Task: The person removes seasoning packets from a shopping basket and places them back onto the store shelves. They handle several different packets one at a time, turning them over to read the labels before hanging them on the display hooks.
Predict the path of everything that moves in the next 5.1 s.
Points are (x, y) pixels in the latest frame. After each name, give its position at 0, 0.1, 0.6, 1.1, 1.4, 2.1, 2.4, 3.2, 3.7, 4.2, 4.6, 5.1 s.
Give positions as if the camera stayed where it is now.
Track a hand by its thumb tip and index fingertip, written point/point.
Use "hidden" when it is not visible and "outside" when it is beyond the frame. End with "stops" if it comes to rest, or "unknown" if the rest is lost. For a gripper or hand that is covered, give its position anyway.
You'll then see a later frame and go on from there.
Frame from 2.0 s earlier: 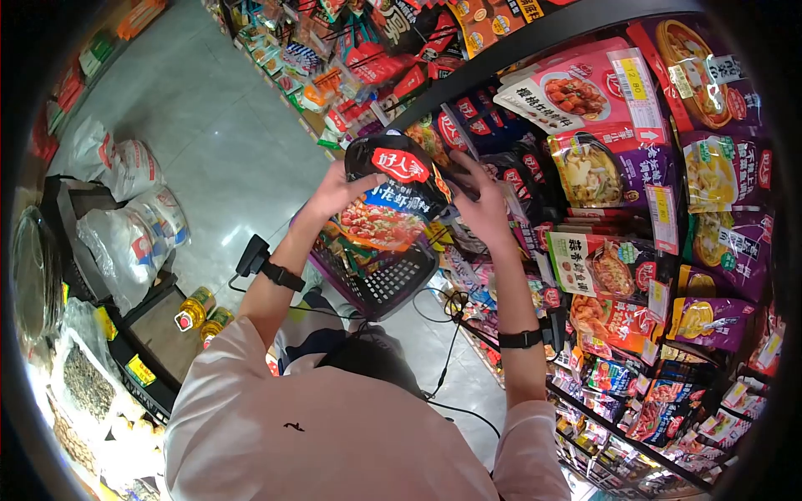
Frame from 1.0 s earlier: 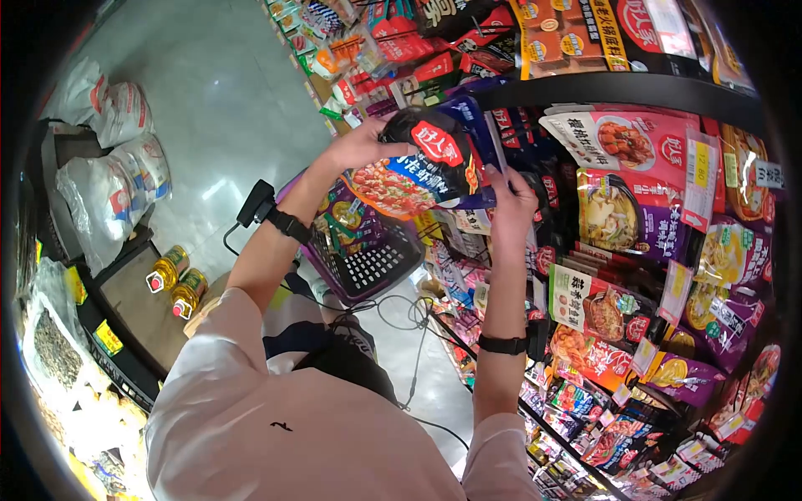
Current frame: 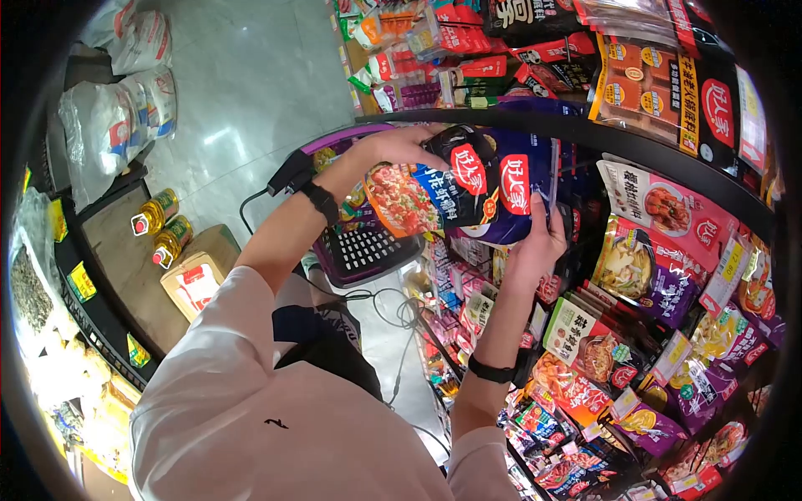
black and blue crayfish seasoning packet: (432, 185) (426, 186) (412, 189) (417, 197) (414, 198) (414, 198) (423, 196) (443, 202) (464, 184) (432, 206) (367, 254) (353, 253)
navy pickled fish seasoning packet: (495, 182) (493, 181) (486, 174) (487, 171) (484, 172) (482, 168) (484, 167) (493, 163) (511, 159) (499, 163) stops
left hand: (448, 169)/(452, 155) (439, 170)/(445, 152) (410, 168)/(417, 165) (413, 184)/(419, 174) (411, 180)/(418, 178) (413, 186)/(418, 176) (424, 182)/(423, 177) (449, 188)/(451, 164) (468, 171)/(467, 160) (435, 202)/(439, 187) (362, 244)/(362, 240) (341, 240)/(345, 227)
right hand: (539, 197)/(542, 191) (537, 196)/(541, 190) (543, 180)/(546, 176) (544, 172)/(545, 169) (541, 173)/(540, 174) (542, 168)/(544, 175) (541, 168)/(549, 180) (555, 180)/(560, 183) (566, 169)/(573, 179) (561, 170)/(570, 177) (557, 192)/(580, 188) (515, 267)/(534, 256)

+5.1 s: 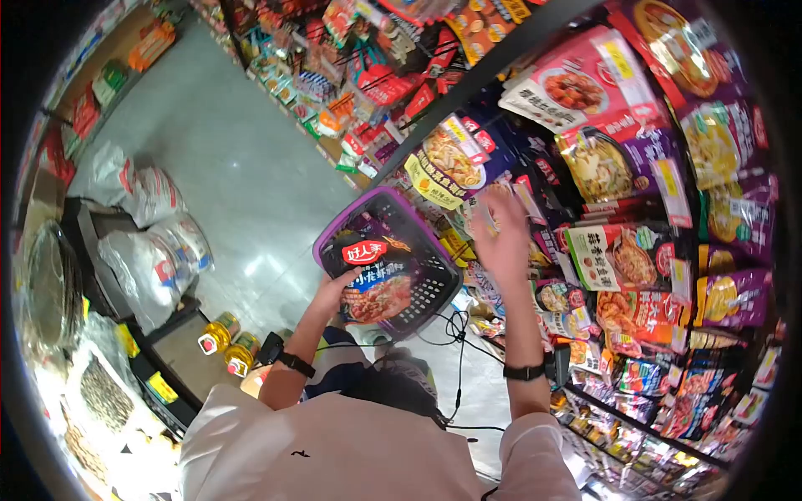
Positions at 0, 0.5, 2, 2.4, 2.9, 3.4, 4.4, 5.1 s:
black and blue crayfish seasoning packet: (373, 277) (480, 308) (598, 398) (586, 406) (619, 430) (674, 428) (700, 417) (702, 392)
left hand: (358, 269)/(360, 261) (458, 306)/(462, 305) (590, 412)/(592, 402) (589, 415)/(588, 407) (619, 436)/(621, 429) (678, 431)/(679, 421) (701, 424)/(704, 414) (708, 394)/(708, 388)
right hand: (476, 213)/(485, 196) (515, 335)/(513, 323) (596, 432)/(599, 422) (599, 425)/(599, 418) (638, 451)/(637, 444) (689, 448)/(697, 449) (712, 435)/(716, 436) (708, 406)/(716, 403)

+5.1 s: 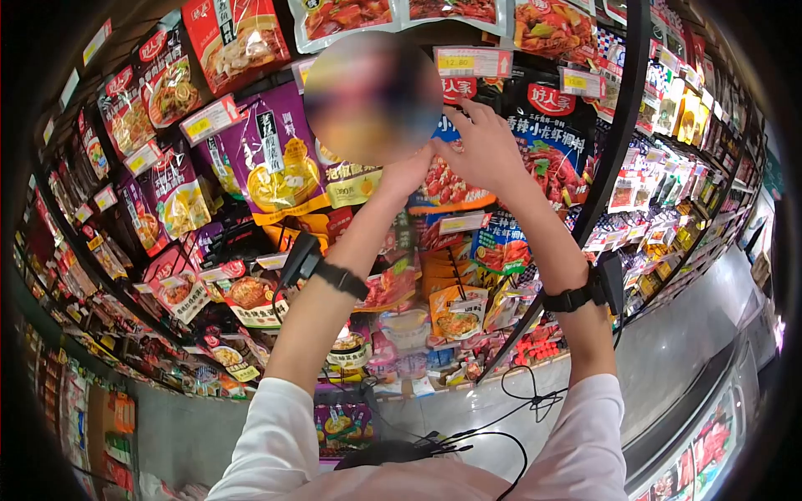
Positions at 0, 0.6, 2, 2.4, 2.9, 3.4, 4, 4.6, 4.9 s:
stack of purple pickled fish seasoning packets: (341, 423) (341, 423) (341, 423) (366, 424) (366, 425) (364, 424) (372, 426) stops
left hand: (436, 140)/(434, 142) (367, 398)/(369, 391) (325, 433)/(318, 433) (351, 430)/(338, 428) (351, 432)/(332, 427) (349, 428)/(341, 427) (372, 425)/(358, 421) (383, 428)/(372, 418) (382, 431)/(374, 426)
right hand: (442, 139)/(450, 110) (367, 378)/(363, 377) (388, 450)/(391, 446) (385, 424)/(397, 421) (381, 428)/(387, 428) (389, 428)/(392, 428) (396, 419)/(399, 426) (386, 419)/(385, 422) (383, 426)/(385, 426)

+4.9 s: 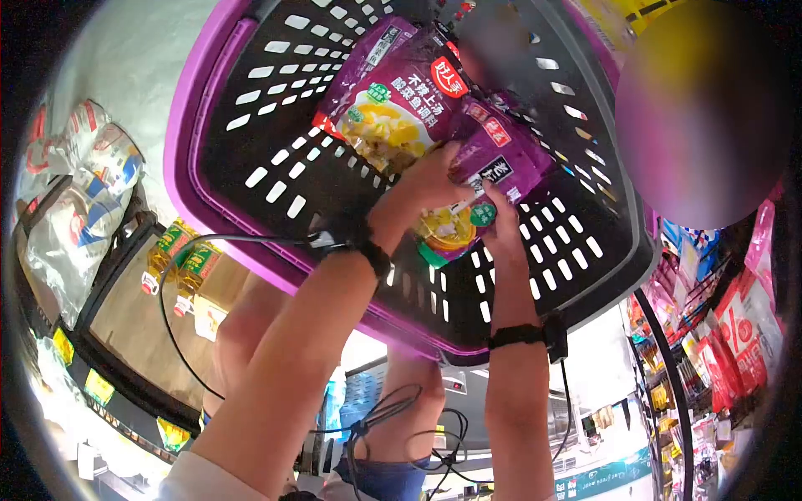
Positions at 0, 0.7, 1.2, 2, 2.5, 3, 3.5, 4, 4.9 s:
left hand: (470, 191)/(459, 143) outside/(330, 415) unknown
right hand: (487, 185)/(483, 178) outside/(543, 500) unknown

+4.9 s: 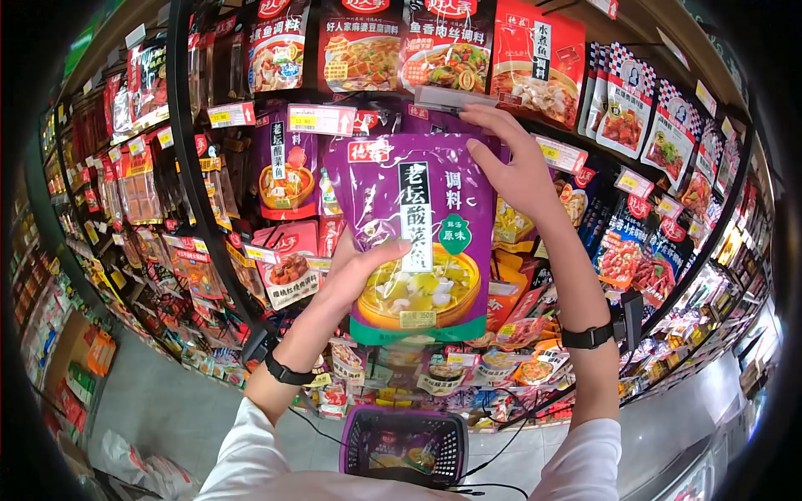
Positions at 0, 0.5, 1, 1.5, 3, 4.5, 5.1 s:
stack of purple pickled fish seasoning packets: (414, 235) (427, 194) (429, 197) (424, 194) (419, 202) (426, 203) (431, 205)
left hand: (405, 245)/(398, 216) (422, 218)/(411, 174) (425, 215)/(411, 181) (421, 211)/(408, 173) (417, 217)/(405, 182) (386, 162)/(391, 156) (392, 139)/(397, 137)
right hand: (474, 147)/(467, 118) (477, 153)/(475, 123) (470, 174)/(476, 160) (460, 169)/(460, 137) (449, 159)/(451, 150) (464, 156)/(461, 146) (471, 162)/(467, 151)

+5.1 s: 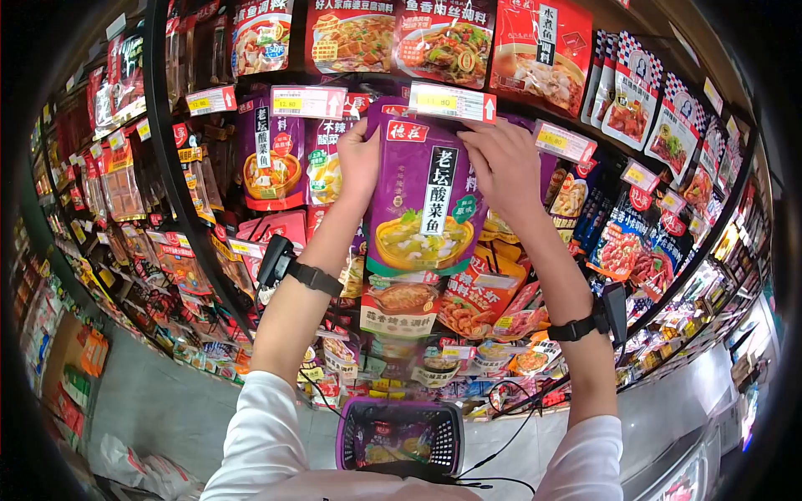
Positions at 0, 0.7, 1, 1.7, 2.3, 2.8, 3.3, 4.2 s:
stack of purple pickled fish seasoning packets: (429, 194) (425, 193) (424, 192) (424, 191) (424, 189) (426, 189) (430, 176) (432, 169)
left hand: (386, 122)/(391, 121) (399, 101)/(404, 109) (402, 101)/(404, 98) (399, 89)/(409, 102) (398, 98)/(403, 110) (396, 138)/(369, 110) (412, 115)/(402, 115) (461, 208)/(457, 147)
right hand: (473, 148)/(469, 137) (463, 144)/(460, 135) (464, 146)/(462, 135) (462, 143)/(461, 134) (462, 139)/(463, 130) (465, 139)/(473, 115) (468, 116)/(458, 111) (447, 304)/(444, 298)

